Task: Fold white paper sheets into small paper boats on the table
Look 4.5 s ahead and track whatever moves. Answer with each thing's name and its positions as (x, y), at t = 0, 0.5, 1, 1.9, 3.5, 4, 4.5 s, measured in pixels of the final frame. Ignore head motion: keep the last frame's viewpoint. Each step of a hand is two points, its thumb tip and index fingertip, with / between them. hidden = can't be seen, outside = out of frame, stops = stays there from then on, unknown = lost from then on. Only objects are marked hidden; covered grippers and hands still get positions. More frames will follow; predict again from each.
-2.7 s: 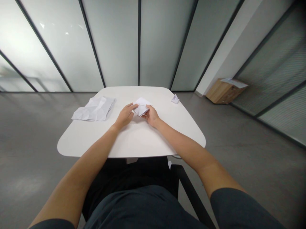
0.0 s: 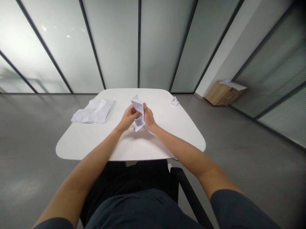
white folded paper sheet: (139, 113) (139, 103) (136, 107) (132, 110) (92, 108) (85, 108) (88, 109)
white paper boat sheet: (175, 102) (175, 102) (175, 102) (175, 102) (172, 101) (155, 104) (137, 115)
left hand: (143, 112)/(141, 109) (136, 100)/(137, 108) (133, 100)/(135, 106) (122, 101)/(122, 107) (82, 114)/(78, 115) (78, 117)/(71, 116) (82, 114)/(72, 112)

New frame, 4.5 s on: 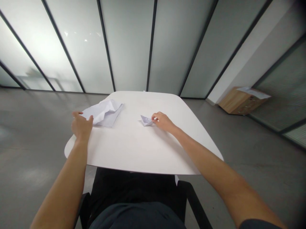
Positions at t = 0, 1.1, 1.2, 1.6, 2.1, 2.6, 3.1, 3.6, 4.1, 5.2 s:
left hand: (92, 117)/(83, 114) (142, 126)/(143, 127) (143, 125)/(143, 126) (143, 120)/(143, 116) (144, 123)/(145, 117) (140, 123)/(143, 118) (145, 125)/(146, 117) (144, 121)/(144, 123) (145, 125)/(144, 122) (144, 121)/(140, 111)
right hand: (153, 120)/(152, 121) (148, 126)/(145, 123) (148, 126)/(144, 122) (147, 122)/(148, 116) (147, 119)/(149, 116) (142, 122)/(142, 119) (148, 124)/(149, 115) (149, 126)/(149, 116) (152, 125)/(150, 115) (150, 119)/(152, 118)

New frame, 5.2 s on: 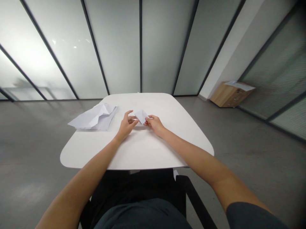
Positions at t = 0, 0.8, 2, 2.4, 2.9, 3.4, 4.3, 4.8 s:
white paper boat sheet: (141, 116) (143, 122) (142, 123) (141, 123) (138, 122) (140, 121) (137, 119) (136, 120)
left hand: (138, 121)/(133, 112) (138, 125)/(142, 117) (138, 122)/(138, 116) (136, 123)/(137, 121) (136, 120)/(135, 116) (138, 121)/(132, 112) stops
right hand: (144, 118)/(146, 118) (145, 113)/(139, 119) (144, 117)/(142, 117) (147, 119)/(144, 114) (141, 121)/(140, 119) (146, 113)/(144, 117) (141, 121)/(141, 118) (139, 120)/(139, 117)

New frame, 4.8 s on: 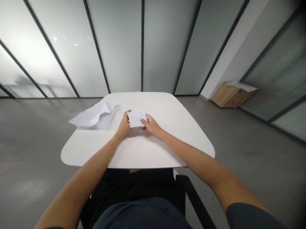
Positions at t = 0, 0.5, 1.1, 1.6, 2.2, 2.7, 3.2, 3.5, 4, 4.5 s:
white paper boat sheet: (137, 119) (135, 118) (136, 120) (137, 122) (136, 122) (138, 122) (147, 120) (147, 120) (148, 121) (144, 118)
left hand: (137, 122)/(131, 112) (136, 123)/(130, 111) (128, 119)/(130, 114) (130, 121)/(132, 115) (130, 120)/(132, 115) (131, 121)/(134, 114) (143, 126)/(146, 121) (141, 126)/(147, 120) (143, 125)/(146, 120) (139, 121)/(140, 120)
right hand: (140, 119)/(140, 116) (138, 121)/(139, 115) (140, 115)/(138, 122) (141, 116)/(142, 120) (141, 116)/(143, 121) (144, 113)/(139, 119) (150, 108)/(143, 115) (152, 108)/(143, 112) (155, 107)/(147, 111) (145, 118)/(144, 115)

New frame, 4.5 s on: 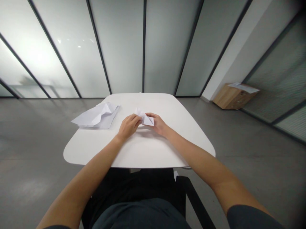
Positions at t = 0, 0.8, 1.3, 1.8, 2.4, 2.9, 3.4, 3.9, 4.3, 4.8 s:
white paper boat sheet: (145, 118) (146, 115) (143, 106) (141, 108) (130, 106) (92, 96) (99, 116) (101, 116) (104, 115) (100, 117)
left hand: (140, 121)/(141, 120) (145, 113)/(143, 115) (141, 104)/(140, 104) (125, 103)/(125, 104) (111, 104)/(112, 101) (71, 106)/(74, 104) (91, 125)/(89, 123) (90, 131)/(90, 122) (97, 124)/(96, 119) (106, 123)/(109, 118)
right hand: (146, 119)/(145, 116) (147, 112)/(148, 114) unknown

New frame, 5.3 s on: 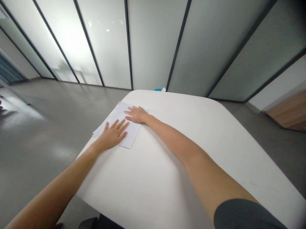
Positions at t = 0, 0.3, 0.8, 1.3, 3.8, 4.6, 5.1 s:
left hand: (126, 132)/(129, 123) (126, 132)/(126, 122) (126, 131)/(126, 122) (131, 126)/(131, 121) outside (165, 159)/(164, 137) (165, 160)/(165, 138)
right hand: (125, 118)/(124, 112) (125, 118)/(124, 112) (174, 122)/(173, 115) (236, 137)/(231, 133) outside (177, 163)/(179, 140) (177, 163)/(180, 141)

